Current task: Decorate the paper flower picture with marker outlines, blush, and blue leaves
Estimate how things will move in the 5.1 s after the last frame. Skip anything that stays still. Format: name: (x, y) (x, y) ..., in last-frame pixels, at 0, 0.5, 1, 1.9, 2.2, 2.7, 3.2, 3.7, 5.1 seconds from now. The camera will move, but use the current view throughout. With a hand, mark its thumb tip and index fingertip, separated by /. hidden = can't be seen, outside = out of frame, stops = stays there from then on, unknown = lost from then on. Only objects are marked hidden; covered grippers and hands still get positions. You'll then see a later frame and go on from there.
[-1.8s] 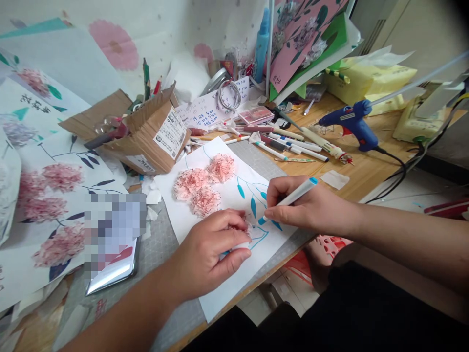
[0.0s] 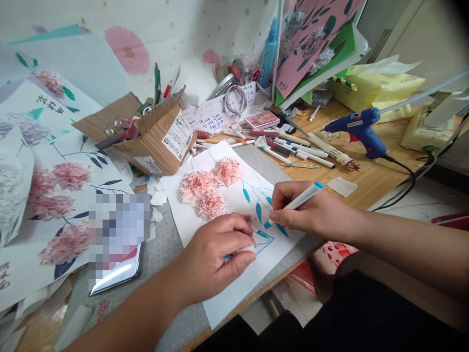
white marker with blue ends: (295, 203) (296, 205) (296, 206) (292, 215) (297, 215) (297, 215) (298, 223) (298, 223) (303, 223)
right hand: (274, 218)/(284, 220) (273, 219)/(284, 220) (273, 221)/(282, 223) (271, 227)/(281, 231) (271, 229)/(281, 231) (270, 232)/(280, 233) (271, 240)/(279, 240) stops

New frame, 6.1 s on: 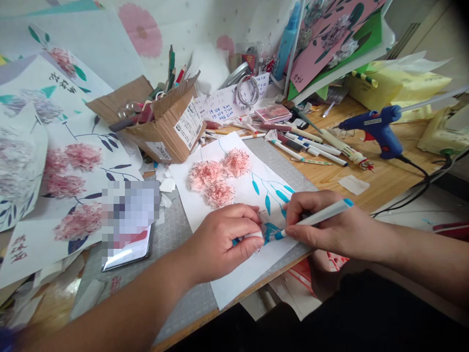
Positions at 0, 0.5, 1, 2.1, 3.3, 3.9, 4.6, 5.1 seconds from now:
white marker with blue ends: (316, 218) (318, 213) (319, 209) (320, 206) (320, 199) (322, 198) (318, 202) (315, 203)
right hand: (287, 228)/(295, 231) (288, 223)/(298, 227) (287, 220)/(295, 225) (290, 217)/(300, 221) (293, 213)/(304, 216) (293, 213)/(304, 216) (291, 216)/(302, 220) (291, 218)/(301, 221)

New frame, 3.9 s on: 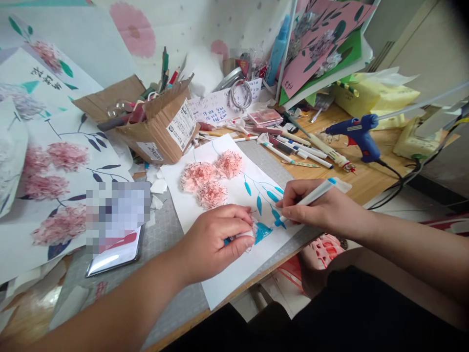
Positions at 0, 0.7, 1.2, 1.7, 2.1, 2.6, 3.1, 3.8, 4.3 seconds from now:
white marker with blue ends: (308, 198) (305, 202) (302, 203) (303, 203) (304, 206) (302, 205) (303, 208) (316, 194) (389, 163)
left hand: (252, 238)/(258, 242) (252, 238)/(257, 242) (252, 238)/(257, 243) (252, 238)/(258, 242) (252, 239)/(258, 242) (252, 239)/(257, 243) (253, 239)/(259, 245) (252, 246)/(254, 241) (251, 255)/(256, 251)
right hand: (281, 213)/(292, 216) (280, 216)/(290, 219) (279, 218)/(289, 220) (278, 217)/(288, 219) (279, 220)/(287, 222) (278, 219)/(285, 221) (279, 223)/(286, 224) (290, 197)/(299, 205) (346, 158)/(352, 166)

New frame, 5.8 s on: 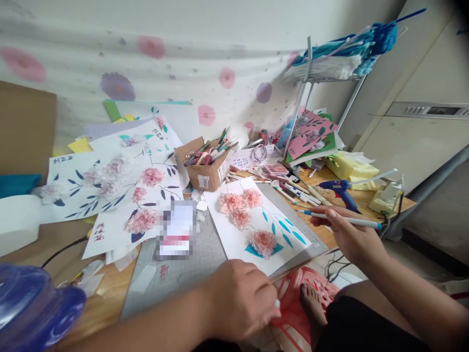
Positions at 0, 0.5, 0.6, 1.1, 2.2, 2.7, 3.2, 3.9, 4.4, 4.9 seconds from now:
white marker with blue ends: (343, 219) (272, 193) (265, 192) (255, 203) (245, 205) (247, 207) (241, 218) (256, 207) (251, 198) (251, 201)
left hand: (276, 309)/(264, 302) (229, 262)/(231, 261) (228, 261)/(229, 260) (228, 260)/(230, 258) (231, 272)/(227, 268) (231, 273)/(227, 266) (237, 252)/(235, 261) (255, 252)/(249, 252) (250, 255)/(248, 255) (253, 259)/(249, 256)
right hand: (320, 211)/(309, 213) (264, 194)/(265, 195) (260, 194)/(257, 194) (244, 209)/(248, 208) (244, 211)/(233, 212) (238, 213)/(236, 217) (241, 224)/(228, 221) (253, 214)/(241, 211) (243, 204)/(246, 206) (243, 208)/(245, 212)

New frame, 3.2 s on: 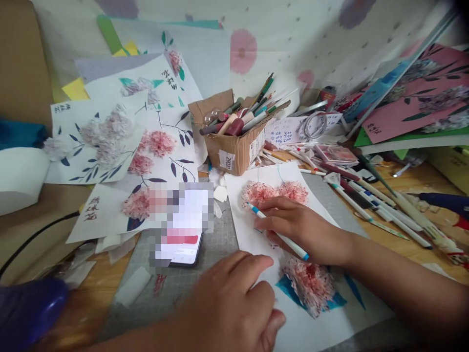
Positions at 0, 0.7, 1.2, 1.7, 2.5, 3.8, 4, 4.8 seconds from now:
white marker with blue ends: (278, 232) (317, 228) (305, 206) (304, 211) (306, 217) (324, 206) (311, 221) (310, 247)
paper picture with pink flowers and bright blue leaves: (299, 246) (314, 254) (311, 259) stops
left hand: (270, 303)/(262, 309) (295, 294)/(282, 282) (285, 291)/(281, 292) (288, 299)/(283, 295) (290, 302)/(286, 302) (287, 306)/(287, 306) (291, 309)/(288, 309) (297, 308)/(289, 300)
right hand: (277, 240)/(257, 230) (304, 234)/(286, 228) (287, 211)/(292, 215) (286, 218)/(289, 225) (285, 224)/(290, 229) (303, 213)/(306, 219) (290, 224)/(293, 229) (297, 252)/(282, 246)

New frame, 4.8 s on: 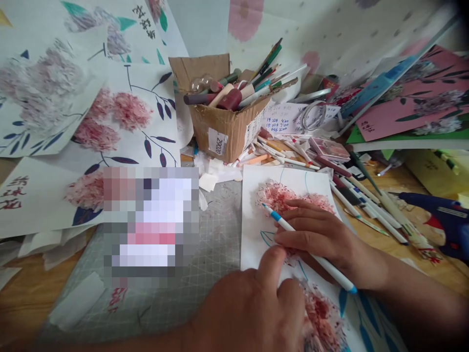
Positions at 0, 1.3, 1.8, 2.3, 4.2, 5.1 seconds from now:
white marker with blue ends: (309, 248) (320, 222) (318, 220) (315, 222) (315, 220) (318, 223)
left hand: (287, 314)/(280, 306) (305, 346)/(285, 315) unknown
right hand: (294, 254)/(277, 246) (297, 227)/(303, 231) (294, 223)/(299, 227) (293, 225)/(298, 228) (296, 226)/(303, 231) (294, 229)/(301, 234)

